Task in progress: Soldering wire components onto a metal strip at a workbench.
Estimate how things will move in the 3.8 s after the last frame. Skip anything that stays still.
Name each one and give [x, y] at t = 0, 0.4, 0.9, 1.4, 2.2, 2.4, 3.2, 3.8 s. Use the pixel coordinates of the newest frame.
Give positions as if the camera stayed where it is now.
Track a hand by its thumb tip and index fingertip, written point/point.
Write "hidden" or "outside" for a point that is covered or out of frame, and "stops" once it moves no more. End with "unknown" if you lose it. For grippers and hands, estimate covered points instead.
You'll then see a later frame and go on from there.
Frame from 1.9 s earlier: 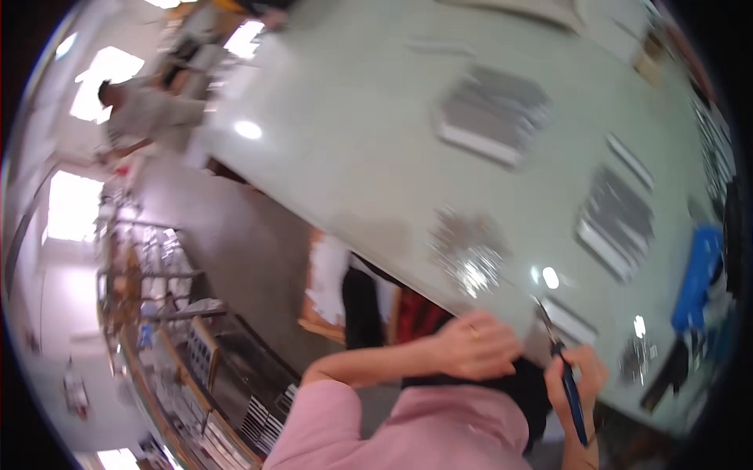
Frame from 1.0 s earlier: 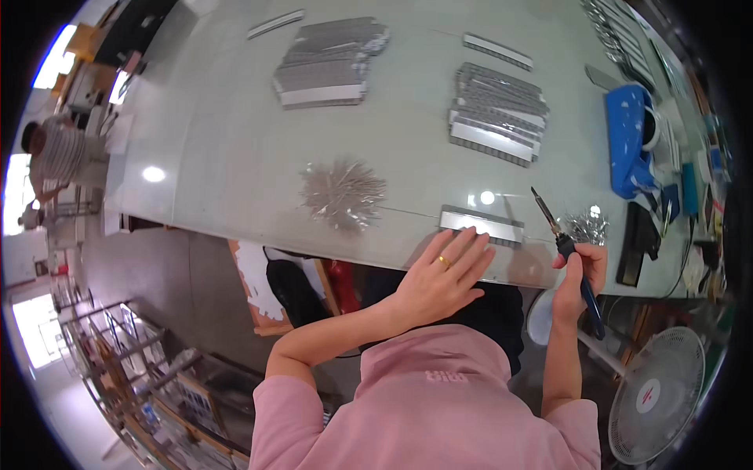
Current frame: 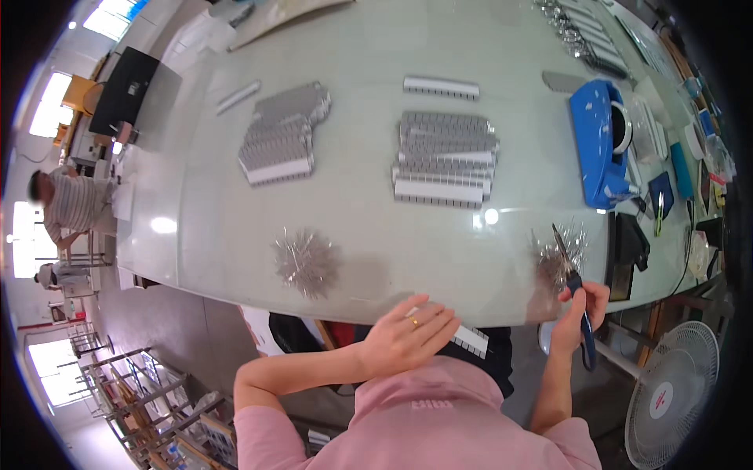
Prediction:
soldering iron with dark blue handle: [576, 291] [563, 304] [559, 304] [557, 305] [558, 300] [559, 301] [576, 310] [550, 327]
gray segmented strip with white band: [447, 333] [446, 73] [443, 95] [439, 88] stops
gray segmented strip with white band: [438, 192] [438, 192] [438, 192] [438, 192] [438, 192] [444, 215] [442, 272] [443, 273]
left hand: [434, 325]/[454, 310] [441, 87]/[445, 78] [440, 106]/[446, 87] [439, 101]/[443, 80] [448, 226]/[447, 174] [439, 267]/[448, 224] [496, 324]/[507, 280] [469, 321]/[493, 284]
right hand: [581, 292]/[583, 288] [562, 310]/[570, 304] [557, 313]/[567, 307] [554, 315]/[564, 308] [555, 307]/[565, 300] [555, 307]/[565, 299] [575, 316]/[583, 309] [547, 331]/[560, 323]

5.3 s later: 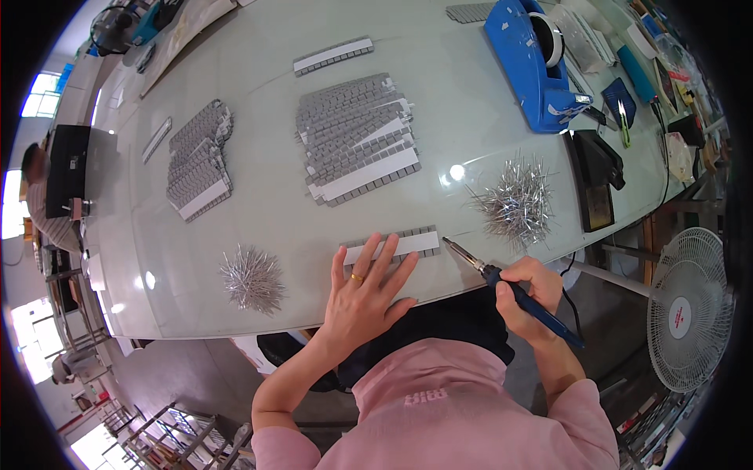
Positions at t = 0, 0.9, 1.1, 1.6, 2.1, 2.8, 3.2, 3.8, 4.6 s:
soldering iron with dark blue handle: [506, 286] [490, 283] [479, 286] [440, 292] [418, 293] [410, 291] [404, 299] [501, 251] [536, 244]
gray segmented strip with white band: [391, 247] [386, 248] [386, 248] [386, 248] [386, 248] [386, 248] [386, 248] [388, 248] [406, 285]
left hand: [410, 302]/[414, 257] [333, 291]/[303, 259] [345, 299]/[318, 266] [357, 294]/[336, 258] [360, 296]/[341, 260] [360, 298]/[344, 261] [352, 303]/[337, 267] [418, 311]/[390, 255] [410, 307]/[411, 279]
right hand: [498, 286]/[507, 278] [489, 289]/[499, 274] [476, 293]/[486, 278] [433, 299]/[445, 284] [411, 296]/[417, 283] [401, 295]/[406, 283] [399, 299]/[398, 294] [504, 251]/[509, 241] [539, 244]/[545, 236]

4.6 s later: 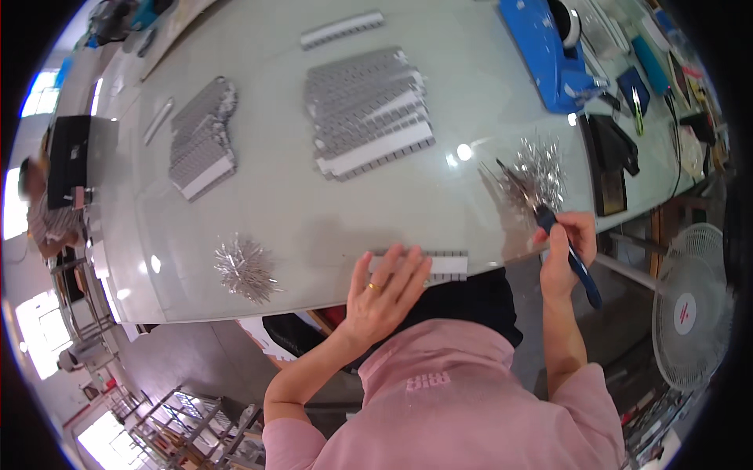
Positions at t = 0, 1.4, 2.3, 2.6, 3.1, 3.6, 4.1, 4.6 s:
soldering iron with dark blue handle: [551, 227] [550, 274] [530, 274] [533, 263] [530, 270] [524, 282] [538, 268] [544, 256]
gray segmented strip with white band: [418, 264] [407, 238] [409, 235] [409, 235] [408, 235] [408, 235] [409, 251] [409, 267]
left hand: [421, 288]/[423, 258] [426, 285]/[423, 240] [428, 285]/[425, 237] unknown
right hand: [554, 227]/[559, 219] [545, 281]/[555, 265] [520, 275]/[529, 265] [528, 260]/[533, 255] [521, 269]/[531, 261] [513, 281]/[522, 272] [530, 269]/[542, 259] [540, 258]/[549, 248]

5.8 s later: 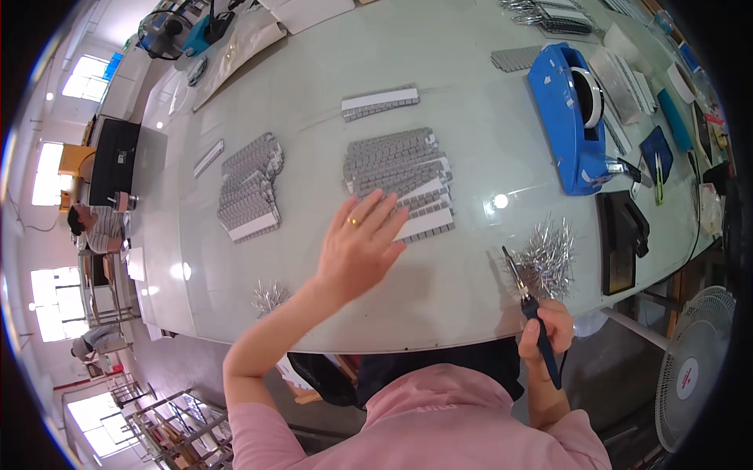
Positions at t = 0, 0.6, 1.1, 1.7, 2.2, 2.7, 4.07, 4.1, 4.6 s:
soldering iron with dark blue handle: [533, 315] [557, 321] [563, 339] [548, 341] [505, 306] [533, 343] [560, 330] [560, 330] [509, 306]
gray segmented strip with white band: [409, 231] [415, 300] [417, 302] [417, 302] [417, 302] [418, 303] [406, 299] stops
left hand: [397, 239]/[404, 209] [425, 334]/[438, 303] [491, 315]/[490, 276] [484, 326]/[479, 286] [479, 326]/[476, 288] [444, 335]/[445, 302] [492, 324]/[485, 287] [493, 326]/[485, 289] [492, 329]/[485, 295]
right hand: [528, 323]/[543, 311] [553, 329]/[568, 318] [561, 343]/[574, 333] [544, 343]/[556, 334] [485, 308]/[507, 299] [525, 346]/[541, 333] [561, 330]/[568, 326] [561, 330]/[568, 325] [493, 313]/[512, 300]

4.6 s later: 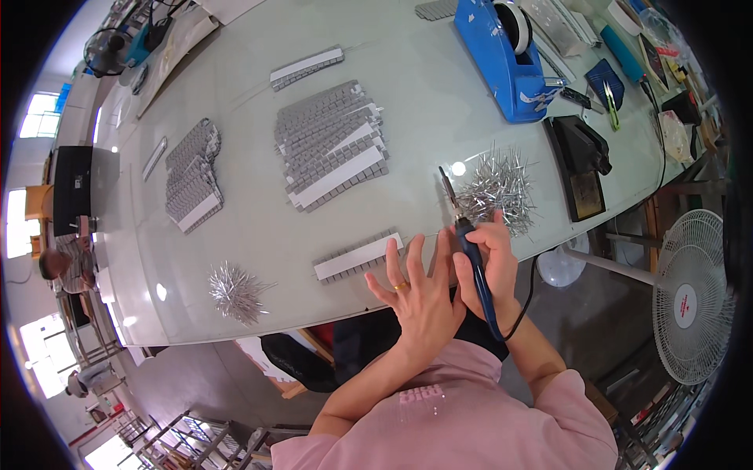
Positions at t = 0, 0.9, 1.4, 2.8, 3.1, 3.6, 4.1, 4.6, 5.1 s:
soldering iron with dark blue handle: [471, 246] [491, 286] [491, 280] [514, 278] [462, 273] [402, 288] [389, 293] [383, 296] [391, 287]
left hand: [458, 277]/[443, 240] [388, 293]/[377, 256] [390, 295]/[384, 257] [313, 304]/[289, 276] [294, 307]/[271, 287] [339, 299]/[315, 268] [342, 299]/[321, 266] [342, 300]/[321, 267] [332, 312]/[300, 285]
right hand: [455, 258]/[472, 238] [482, 290]/[491, 278] [484, 281]/[492, 271] [505, 282]/[517, 265] [460, 280]/[472, 261] [396, 297]/[407, 277] [382, 298]/[389, 283] [378, 299]/[382, 288] [389, 291]/[397, 281]

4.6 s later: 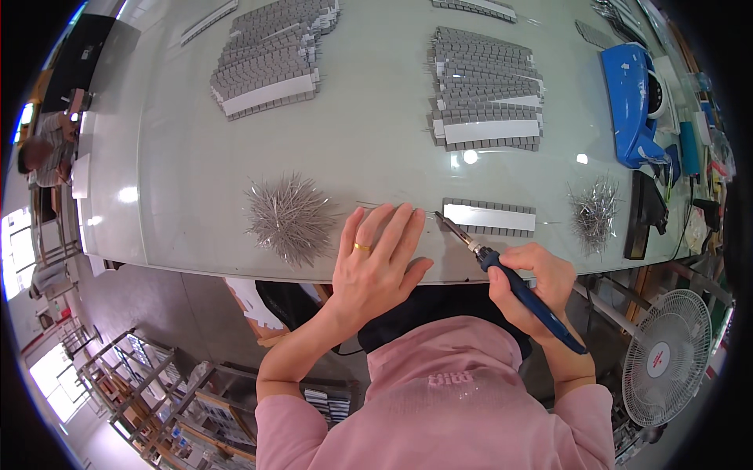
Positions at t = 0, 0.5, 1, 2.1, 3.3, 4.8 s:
soldering iron with dark blue handle: [504, 273] [507, 265] [590, 271] [589, 257] [596, 279] [594, 241]
gray segmented strip with white band: [489, 217] [489, 217] [485, 219] [488, 1] [501, 8] [501, 8]
gray segmented strip with white band: [491, 130] [491, 130] [491, 130] [491, 130] [478, 225] [476, 226]
left hand: [419, 260]/[418, 216] [411, 273]/[393, 232] [488, 280]/[492, 223] [463, 26]/[476, 7] [543, 261]/[557, 226] [526, 262]/[538, 223]
right hand: [491, 273]/[508, 264] [501, 268]/[517, 260] [592, 274]/[599, 264] [590, 264]/[596, 258] [597, 283]/[604, 277] [586, 232]/[605, 219]

